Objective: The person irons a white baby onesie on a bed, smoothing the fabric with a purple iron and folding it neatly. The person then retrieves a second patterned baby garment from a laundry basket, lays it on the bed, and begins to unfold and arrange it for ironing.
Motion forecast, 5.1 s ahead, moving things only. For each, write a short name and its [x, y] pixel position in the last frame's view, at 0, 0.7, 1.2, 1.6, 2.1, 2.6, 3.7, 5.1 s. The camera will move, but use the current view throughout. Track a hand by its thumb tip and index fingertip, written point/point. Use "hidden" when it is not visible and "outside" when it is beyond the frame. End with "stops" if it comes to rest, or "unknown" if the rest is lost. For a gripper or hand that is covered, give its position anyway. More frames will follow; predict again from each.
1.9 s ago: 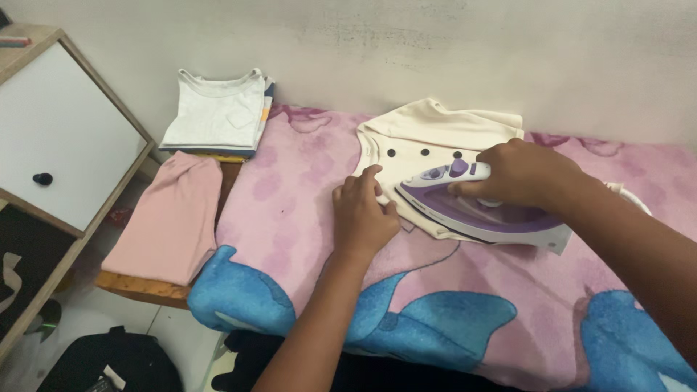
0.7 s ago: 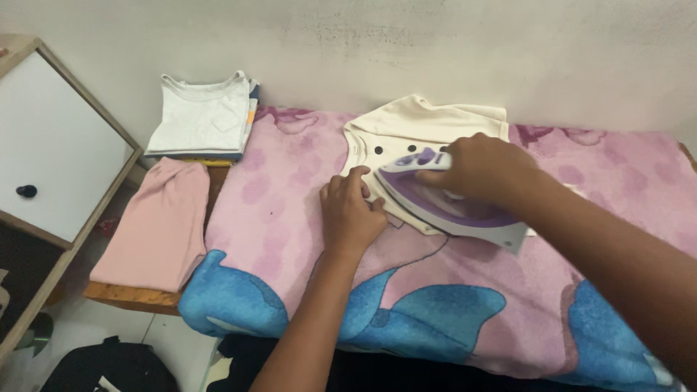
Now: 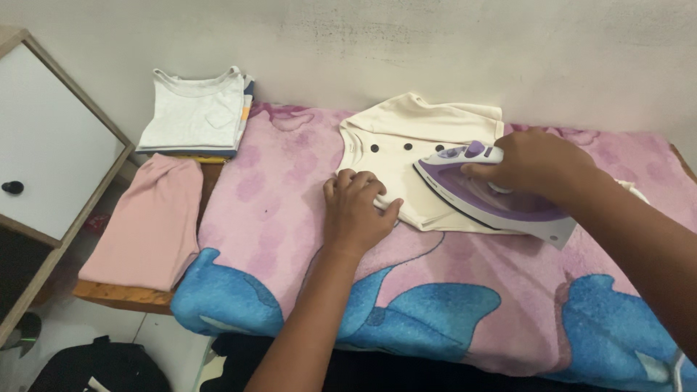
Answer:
purple and white iron: [495, 197] [558, 193] [554, 196] [534, 191] [510, 194] [488, 193] [466, 194] [448, 201]
left hand: [399, 204]/[383, 198] [399, 204]/[383, 196] [396, 205]/[381, 198] [396, 204]/[381, 197] [396, 206]/[381, 198] [413, 220]/[380, 187] [414, 224]/[380, 165] [403, 221]/[384, 150]
right hand: [466, 173]/[507, 170] [532, 169]/[574, 171] [527, 172]/[569, 181] [505, 170]/[523, 147] [481, 178]/[511, 164] [461, 177]/[490, 162] [433, 177]/[466, 163] [411, 181]/[448, 178]

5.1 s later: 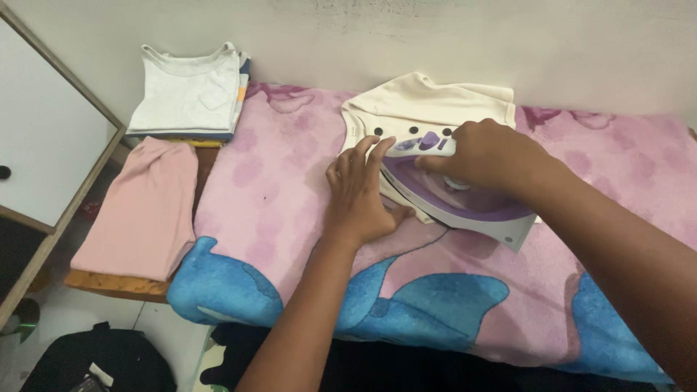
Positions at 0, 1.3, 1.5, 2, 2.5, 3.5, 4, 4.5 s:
purple and white iron: [460, 192] [483, 193] [529, 189] [575, 174] [600, 177] [636, 145] [671, 60] [648, 79]
left hand: [411, 213]/[391, 137] [405, 200]/[387, 143] [405, 199]/[390, 187] [406, 198]/[387, 191] [402, 198]/[386, 192] [505, 188]/[490, 155] [506, 188]/[491, 156] [501, 185]/[490, 161]
right hand: [420, 170]/[459, 166] [450, 172]/[491, 166] [499, 161]/[545, 176] [542, 147]/[589, 160] [563, 140]/[606, 153] [603, 117]/[637, 127] [627, 96]/[655, 96] [608, 118]/[635, 117]

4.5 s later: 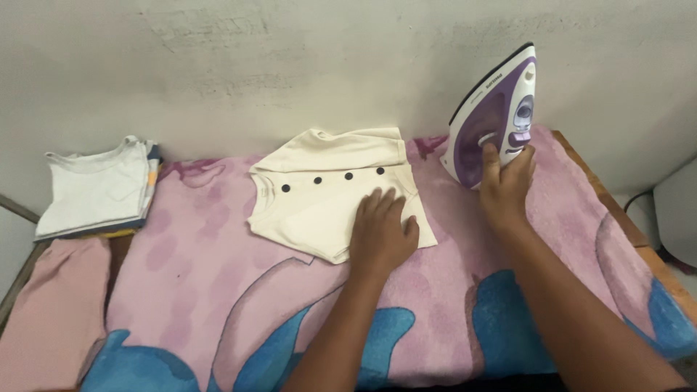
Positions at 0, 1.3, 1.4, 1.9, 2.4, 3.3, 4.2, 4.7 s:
cream buttoned baby shirt: [332, 197] [338, 199] [336, 194] [312, 185] [362, 242] [350, 227] [353, 226] [357, 224]
left hand: [411, 220]/[401, 198] [285, 213]/[277, 200] [284, 206]/[277, 191] [186, 135]/[175, 109] [265, 155]/[249, 160] [282, 149]/[266, 152] [241, 119]/[238, 109] [295, 177]/[275, 182]
right hand: [487, 147]/[510, 142] [409, 245]/[410, 228] [413, 232]/[416, 226] [452, 116]/[453, 107] [426, 134]/[437, 124] [413, 155]/[426, 135] [407, 166]/[409, 150] [410, 166]/[411, 149]

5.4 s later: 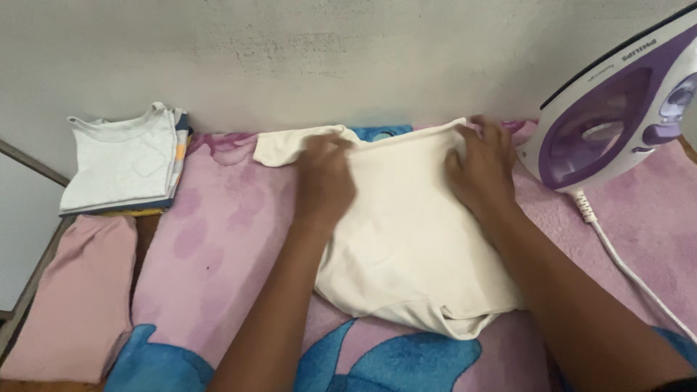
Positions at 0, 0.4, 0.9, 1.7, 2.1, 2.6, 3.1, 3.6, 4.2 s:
cream buttoned baby shirt: [407, 226] [419, 234] [419, 234] [397, 255] [399, 270] [394, 248] [405, 245] [400, 246] [397, 236]
left hand: [343, 159]/[351, 147] [413, 194]/[375, 146] [382, 292]/[379, 251] [438, 330]/[441, 331] [459, 370]/[436, 382] [350, 287]/[321, 286] [331, 300]/[284, 260] [337, 329]/[291, 273] [328, 346]/[293, 285]
right hand: [450, 155]/[455, 129] [427, 177]/[431, 140] [490, 213]/[487, 183] [527, 303]/[516, 281] [529, 304]/[519, 282] [489, 248]/[512, 239] [512, 250]/[515, 227] [498, 255]/[509, 235] [499, 252]/[514, 236]

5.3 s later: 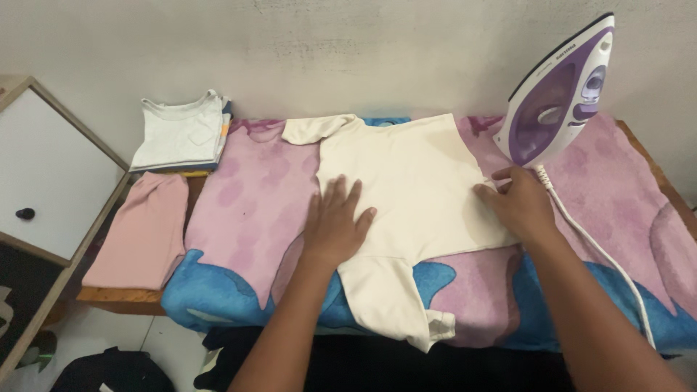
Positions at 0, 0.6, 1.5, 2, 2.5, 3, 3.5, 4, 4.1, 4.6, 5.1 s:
cream buttoned baby shirt: [403, 193] [400, 183] [443, 197] [414, 165] [433, 183] [436, 179] [408, 165] [398, 180] [398, 180] [398, 180] [400, 192]
left hand: [371, 210]/[354, 178] [447, 190]/[468, 168] [448, 169]/[455, 166] [450, 161]/[464, 145] [442, 134]/[434, 124] [446, 117]/[431, 113] [447, 179]/[442, 159] [468, 201]/[453, 171] [471, 204]/[454, 172] [364, 180]/[353, 165] [329, 174]/[319, 173]
right hand: [478, 190]/[500, 178] [478, 182]/[481, 171] [479, 180]/[483, 177] [477, 175]/[482, 169] [479, 170]/[482, 164] [484, 172]/[492, 172] [469, 208]/[484, 202] [492, 217]/[493, 200] [493, 220]/[493, 206] [501, 204]/[511, 179] [461, 160]/[478, 163]

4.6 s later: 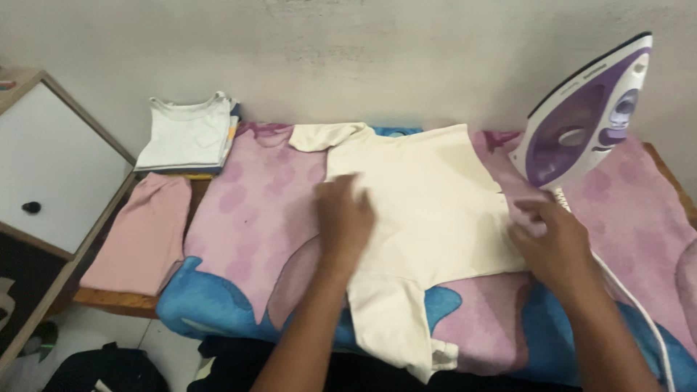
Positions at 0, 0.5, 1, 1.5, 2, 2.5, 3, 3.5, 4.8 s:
purple and white iron: [580, 119] [580, 119] [580, 119] [580, 119] [580, 119] [580, 119] [580, 119] [580, 119] [563, 126]
cream buttoned baby shirt: [414, 207] [407, 211] [400, 213] [400, 213] [400, 213] [393, 221] [401, 220] [399, 210] [399, 210]
left hand: [369, 195]/[358, 178] [333, 185]/[323, 183] [375, 180]/[378, 162] [396, 161]/[374, 136] [344, 175]/[331, 151] [321, 175]/[312, 179] [334, 176]/[324, 180] [350, 213]/[347, 193] [484, 219]/[447, 179]
right hand: [509, 229]/[521, 203] [469, 178]/[486, 182] [425, 173]/[416, 159] [406, 163]/[440, 134] [418, 159]/[446, 136] [402, 203]/[407, 179] [377, 222]/[386, 189] [438, 241]/[435, 217] [539, 166]/[558, 154]

